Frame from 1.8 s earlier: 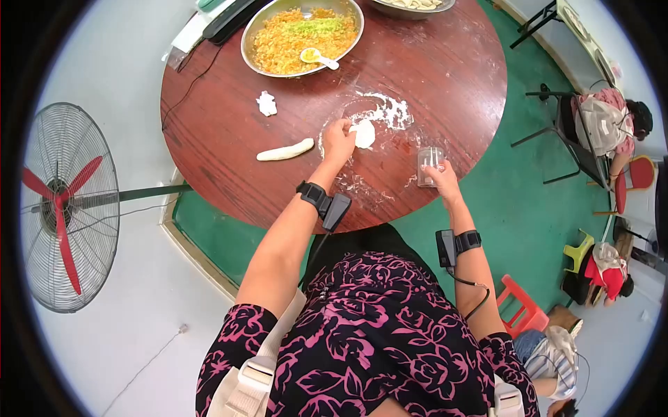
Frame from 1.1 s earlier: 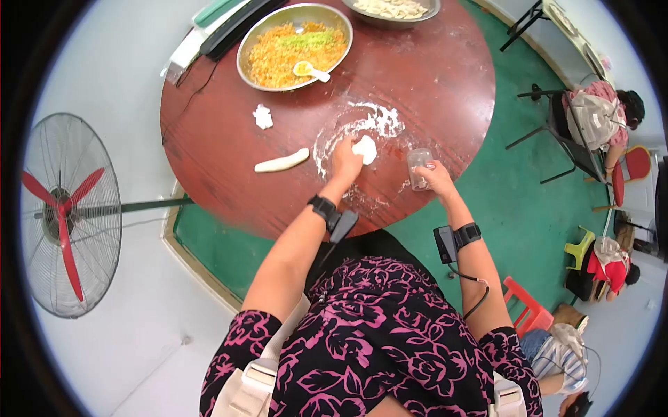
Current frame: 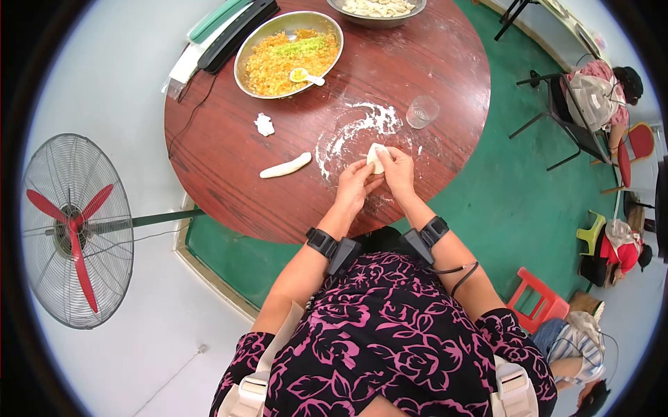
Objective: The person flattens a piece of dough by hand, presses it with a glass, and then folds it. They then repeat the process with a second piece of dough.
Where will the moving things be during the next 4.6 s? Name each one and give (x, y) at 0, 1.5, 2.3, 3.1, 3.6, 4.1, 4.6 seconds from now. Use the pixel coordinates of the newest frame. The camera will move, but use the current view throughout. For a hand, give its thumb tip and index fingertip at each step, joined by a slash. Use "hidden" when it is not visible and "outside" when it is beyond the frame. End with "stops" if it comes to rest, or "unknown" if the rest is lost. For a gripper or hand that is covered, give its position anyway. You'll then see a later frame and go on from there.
flat round dough wrapper: (377, 158) (356, 145) (355, 162) (357, 170) (358, 165) (417, 63) (417, 63)
left hand: (368, 162)/(370, 161) (326, 142)/(357, 138) (333, 146)/(364, 142) (356, 166)/(354, 169) (327, 182)/(328, 181) (314, 180)/(312, 178) (300, 171)/(293, 164)
right hand: (378, 150)/(374, 152) (354, 158)/(354, 151) (367, 160)/(370, 154) (363, 168)/(358, 173) (358, 159)/(356, 163) (361, 150)/(361, 148) (369, 189)/(368, 190)

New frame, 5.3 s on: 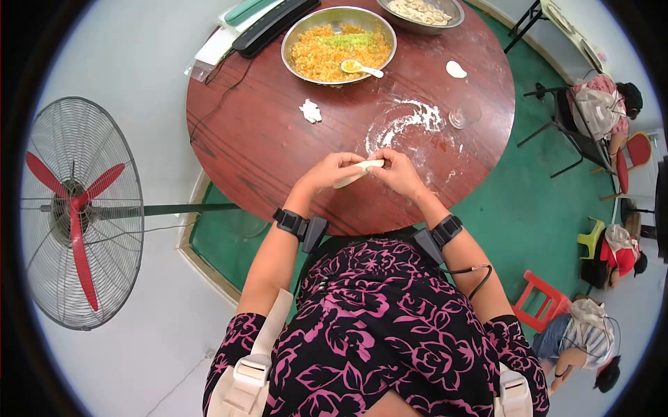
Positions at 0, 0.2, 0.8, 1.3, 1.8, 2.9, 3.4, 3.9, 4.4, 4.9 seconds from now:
long dough log: (357, 172) (352, 173) (351, 176) (349, 173) (359, 176) (333, 144) stops
left hand: (363, 168)/(366, 165) (361, 165)/(364, 172) (358, 165)/(362, 172) (359, 164)/(360, 172) (364, 181)/(362, 181) (380, 119)/(407, 123) (402, 121)/(425, 118) (408, 131)/(431, 130) (413, 142)/(441, 147) (395, 137)/(416, 141)
right hand: (370, 170)/(371, 162) (363, 170)/(365, 164) (363, 171)/(363, 167) (368, 179)/(366, 157) (372, 186)/(373, 187) (380, 145)/(393, 124) (384, 144)/(395, 122) (385, 134)/(400, 116) (395, 135)/(411, 119) (399, 152)/(407, 133)

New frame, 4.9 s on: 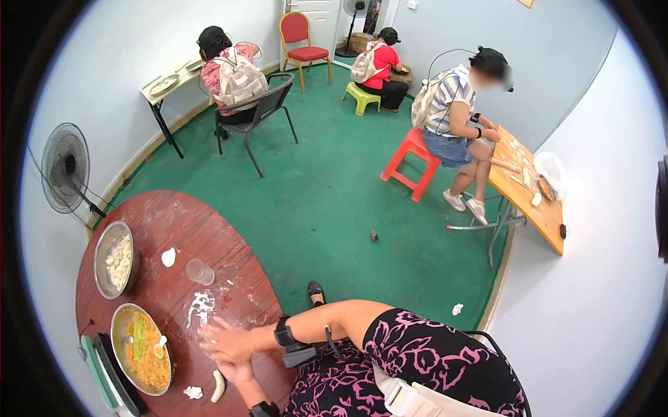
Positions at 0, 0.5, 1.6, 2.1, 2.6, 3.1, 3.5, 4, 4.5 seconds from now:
small round dough piece: hidden hidden (235, 357) (239, 350) (229, 347) (227, 347) (225, 348) (224, 348) (221, 345)
left hand: (211, 349)/(216, 331) (218, 361)/(214, 340) (227, 359)/(230, 355) (235, 352)/(236, 350) (228, 347)/(225, 348) (255, 350)/(224, 347) unknown
right hand: (216, 361)/(204, 346) (228, 379)/(212, 362) (246, 351)/(241, 345) (242, 354)/(239, 348) (242, 340)/(242, 336) (248, 333)/(248, 330) (251, 337)/(250, 334) (238, 351)/(227, 348) (234, 349)/(222, 348)

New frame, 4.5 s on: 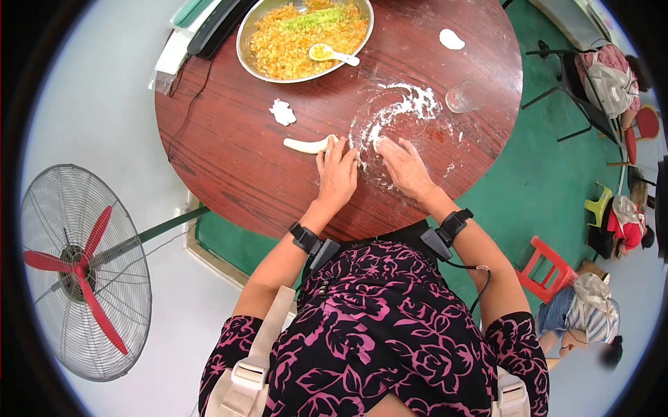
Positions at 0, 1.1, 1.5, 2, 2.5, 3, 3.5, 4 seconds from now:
small round dough piece: (382, 145) (372, 141) (379, 128) (385, 142) (397, 168) (412, 156) (399, 163) (397, 164)
left hand: (355, 164)/(354, 150) (349, 156)/(346, 137) (353, 156)/(353, 145) (356, 156)/(354, 149) (397, 165)/(396, 167) (375, 168)/(378, 170) (378, 173)/(382, 173) (383, 172)/(384, 169)
right hand: (384, 165)/(378, 147) (367, 169)/(365, 142) (386, 137)/(386, 125) (384, 139)/(387, 130) (402, 159)/(396, 166) (412, 161)/(414, 157) (390, 193)/(397, 165) (394, 183)/(395, 159)

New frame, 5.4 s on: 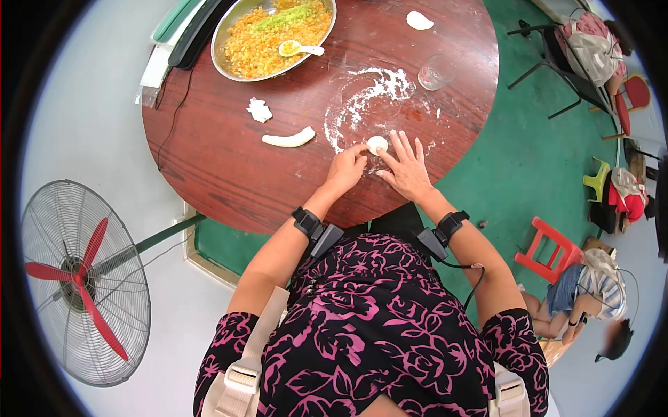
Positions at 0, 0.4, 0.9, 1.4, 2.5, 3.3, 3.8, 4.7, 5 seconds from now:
clear drinking glass: (436, 73) (436, 73) (436, 73) (436, 73) hidden (366, 149) (363, 142) (412, 138) (412, 153)
left hand: (364, 159)/(367, 148) (355, 157)/(359, 148) (356, 158)/(359, 147) (361, 161)/(366, 155) (382, 186)/(384, 157) (387, 199)/(381, 163) (387, 203)/(381, 164) (372, 140)/(368, 135) (377, 142)/(373, 137)
right hand: (379, 172)/(379, 145) (373, 171)/(374, 144) (373, 171)/(377, 144) (370, 159)/(369, 135) (412, 90)/(400, 68) (375, 163)/(363, 131) (360, 162)/(361, 123) (406, 127)/(413, 125) (407, 144)/(414, 140)

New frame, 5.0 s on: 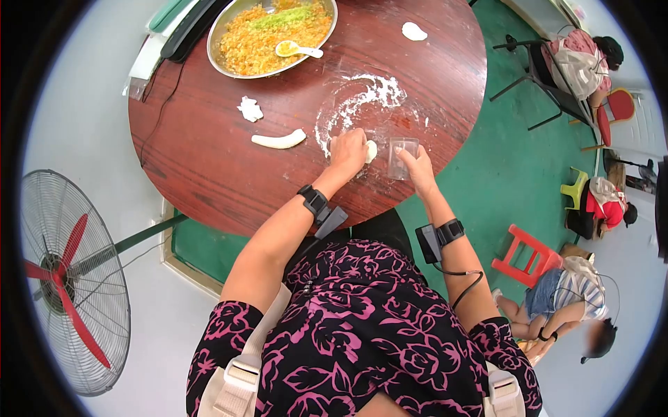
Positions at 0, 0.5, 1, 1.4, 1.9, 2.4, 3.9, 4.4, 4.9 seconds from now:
clear drinking glass: (403, 158) (381, 143) (360, 141) (362, 134) (400, 136) (398, 149) (398, 142) (408, 158) (389, 141)
left hand: (367, 147)/(363, 142) (349, 162)/(347, 156) (355, 178)/(355, 160) (353, 181)/(355, 159) (358, 157)/(354, 142) (362, 146)/(358, 143) (357, 170)/(354, 153) (362, 150)/(359, 148) (354, 172)/(353, 162)
right hand: (397, 150)/(403, 146) (370, 152)/(386, 127) (352, 151)/(356, 120) (353, 151)/(365, 113) (392, 128)/(402, 124) (391, 142)/(401, 138) (387, 133)/(404, 128) (410, 146)/(406, 149) (379, 145)/(394, 132)

